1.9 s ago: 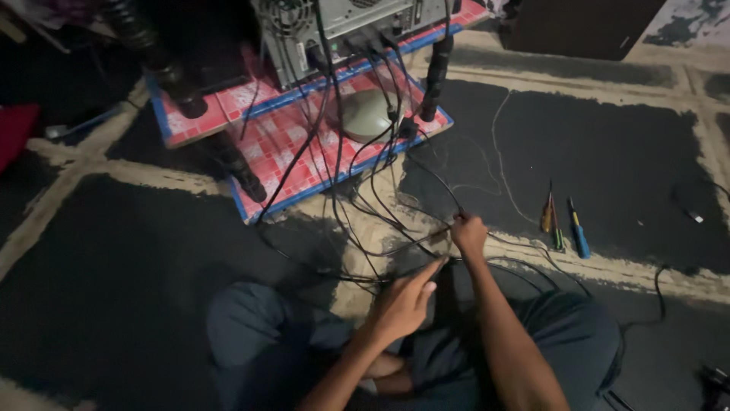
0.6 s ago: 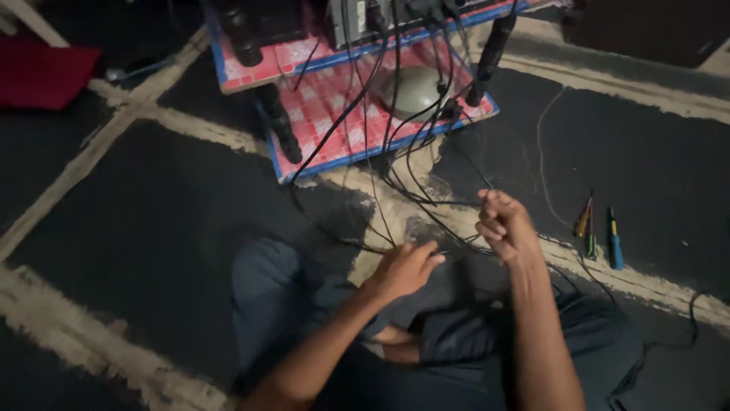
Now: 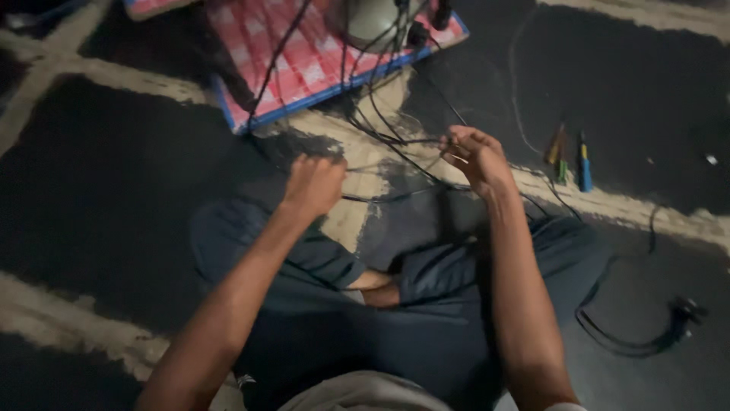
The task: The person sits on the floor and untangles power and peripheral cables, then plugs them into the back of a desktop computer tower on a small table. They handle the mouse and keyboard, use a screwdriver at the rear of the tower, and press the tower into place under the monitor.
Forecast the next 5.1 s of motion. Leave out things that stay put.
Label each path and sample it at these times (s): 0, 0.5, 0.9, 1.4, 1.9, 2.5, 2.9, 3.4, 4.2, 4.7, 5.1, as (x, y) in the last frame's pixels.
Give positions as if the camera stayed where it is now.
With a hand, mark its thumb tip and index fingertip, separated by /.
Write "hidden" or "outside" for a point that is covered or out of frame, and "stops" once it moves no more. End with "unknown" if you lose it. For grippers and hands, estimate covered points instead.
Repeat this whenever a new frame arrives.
small black power adapter with thin wire: hidden (427, 220) (427, 195) (408, 193) (402, 213) (447, 189) (461, 173) hidden hidden hidden (605, 103)
tangled black cables: (397, 146) (390, 142) (403, 134) (393, 133) (393, 133) (393, 133) (376, 126) (388, 131) (387, 135) (390, 124) (370, 118)
left hand: (342, 176)/(340, 171) (363, 147)/(360, 146) (392, 138)/(392, 138) (390, 203)/(387, 205) (419, 212)/(403, 182) (325, 161)/(333, 142) (332, 99)/(357, 116) (365, 119)/(378, 129) (459, 158)/(464, 172) (464, 144)/(469, 155) (550, 15)/(551, 25)
right hand: (463, 132)/(454, 127) (425, 228)/(430, 221) (418, 188)/(416, 182) (399, 174)/(402, 150) (399, 175)/(396, 167) (440, 194)/(432, 193) (448, 167)/(445, 164) (441, 172)/(448, 164) (398, 200)/(403, 178) (407, 194)/(409, 161) (576, 102)/(612, 93)

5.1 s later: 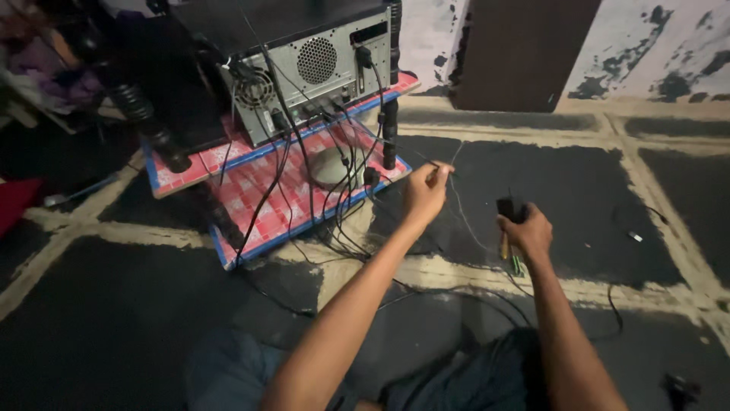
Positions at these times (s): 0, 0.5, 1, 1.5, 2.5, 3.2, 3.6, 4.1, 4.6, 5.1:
black Acer wired mouse: outside outside outside outside outside outside outside (97, 53) (54, 135) (14, 210)
small black power adapter with thin wire: (511, 212) (469, 227) (461, 224) (455, 231) stops
left hand: (449, 164)/(454, 169) (418, 160)/(418, 163) (416, 201)/(404, 213) (261, 170)/(211, 140) (82, 94)/(58, 77) outside outside (37, 54)/(72, 64) outside outside/(20, 199)
right hand: (494, 214)/(519, 204) (465, 228)/(476, 219) (457, 231)/(476, 213) (381, 231)/(389, 215) (96, 11)/outside (89, 6)/outside outside (99, 21)/(110, 16) (243, 278)/(240, 283) (314, 214)/(298, 218)

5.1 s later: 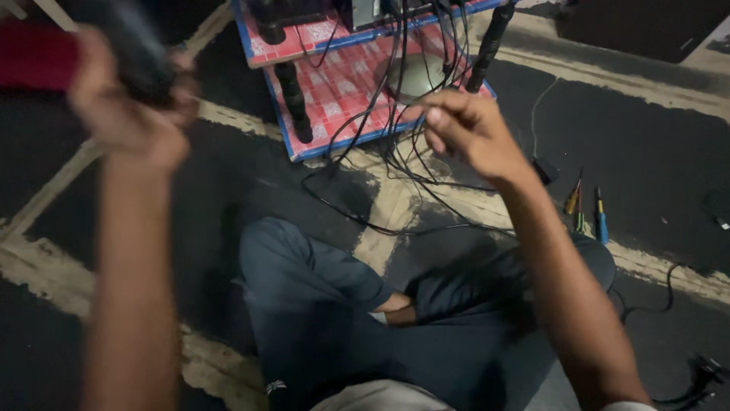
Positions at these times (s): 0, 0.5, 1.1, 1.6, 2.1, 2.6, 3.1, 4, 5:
black Acer wired mouse: (137, 51) (266, 38) (85, 34) (195, 72) (356, 182) (350, 157) (313, 142) (334, 146) (339, 112)
left hand: (74, 35)/(139, 41) (218, 57)/(299, 44) (17, 40)/(102, 35) (167, 95)/(198, 66) (342, 184)/(347, 166) (333, 161)/(353, 145) (290, 144)/(319, 146) (323, 144)/(338, 135) (349, 125)/(342, 109)
right hand: (429, 115)/(409, 118) outside (395, 220)/(392, 208) (378, 207)/(377, 203) (380, 184)/(382, 179) (379, 195)/(386, 170) (452, 184)/(452, 198) (414, 175)/(414, 173) (451, 6)/(461, 4)

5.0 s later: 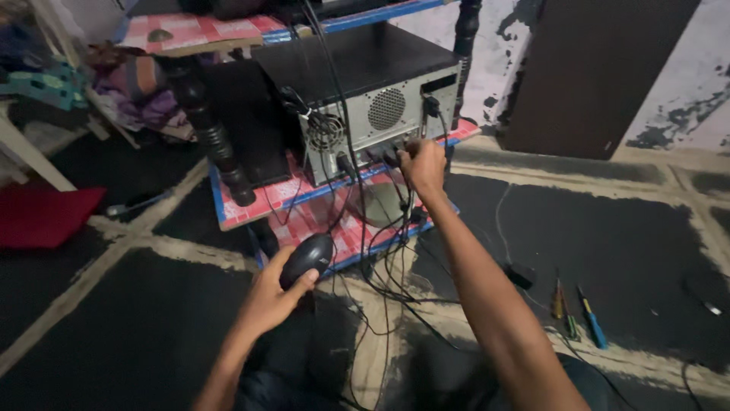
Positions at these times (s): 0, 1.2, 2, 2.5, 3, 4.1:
black Acer wired mouse: (307, 260) (392, 112) (411, 317) (365, 322) (344, 302) (412, 357)
left hand: (316, 273)/(309, 256) (408, 132)/(383, 106) (408, 324)/(411, 307) (362, 334)/(363, 311) (329, 310)/(341, 289) (407, 356)/(407, 339)
right hand: (400, 153)/(408, 151) (438, 178)/(441, 170) (453, 273)/(472, 257) (431, 292)/(431, 281) (384, 320)/(378, 309) (437, 329)/(431, 327)

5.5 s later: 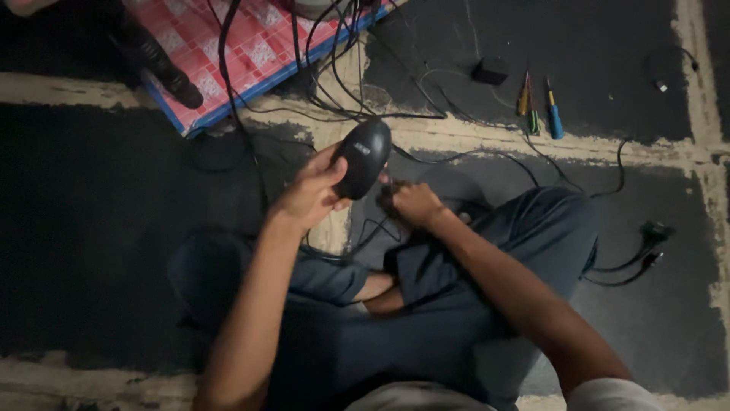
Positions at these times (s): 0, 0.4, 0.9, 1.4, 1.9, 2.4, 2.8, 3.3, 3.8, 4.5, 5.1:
black Acer wired mouse: (363, 158) (344, 166) (349, 163) (384, 207) (288, 161) (335, 176) (334, 171) (338, 186) (335, 184) (142, 113) (205, 183)
left hand: (344, 158)/(370, 143) (326, 166)/(348, 149) (326, 165)/(350, 140) (370, 206)/(388, 183) (287, 165)/(277, 134) (347, 204)/(348, 192) (349, 201)/(347, 188) (351, 215)/(349, 203) (349, 213)/(346, 200) (180, 122)/(155, 90) (220, 171)/(202, 145)
right hand: (401, 205)/(401, 202) (424, 145)/(427, 137) (356, 162)/(343, 166) (355, 171)/(343, 175) (426, 138)/(421, 122) (417, 185)/(408, 177) (404, 193)/(395, 174) (388, 160)/(388, 151) outside outside (288, 130)/(281, 129)

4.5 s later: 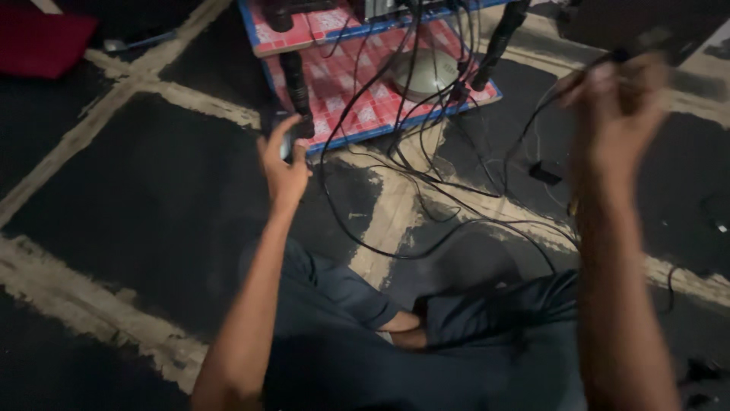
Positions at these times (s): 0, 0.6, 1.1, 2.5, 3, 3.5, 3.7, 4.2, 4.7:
black Acer wired mouse: (282, 135) (291, 200) (299, 200) (135, 133) (60, 40) outside outside outside outside
left hand: (302, 148)/(297, 122) (306, 194)/(301, 171) (312, 198)/(304, 176) (111, 115)/(114, 119) (47, 24)/(71, 33) outside outside outside outside
right hand: (596, 74)/(596, 82) (368, 177)/(363, 175) (313, 157)/(321, 154) (346, 144)/(351, 146) (338, 149)/(332, 150) outside outside outside outside

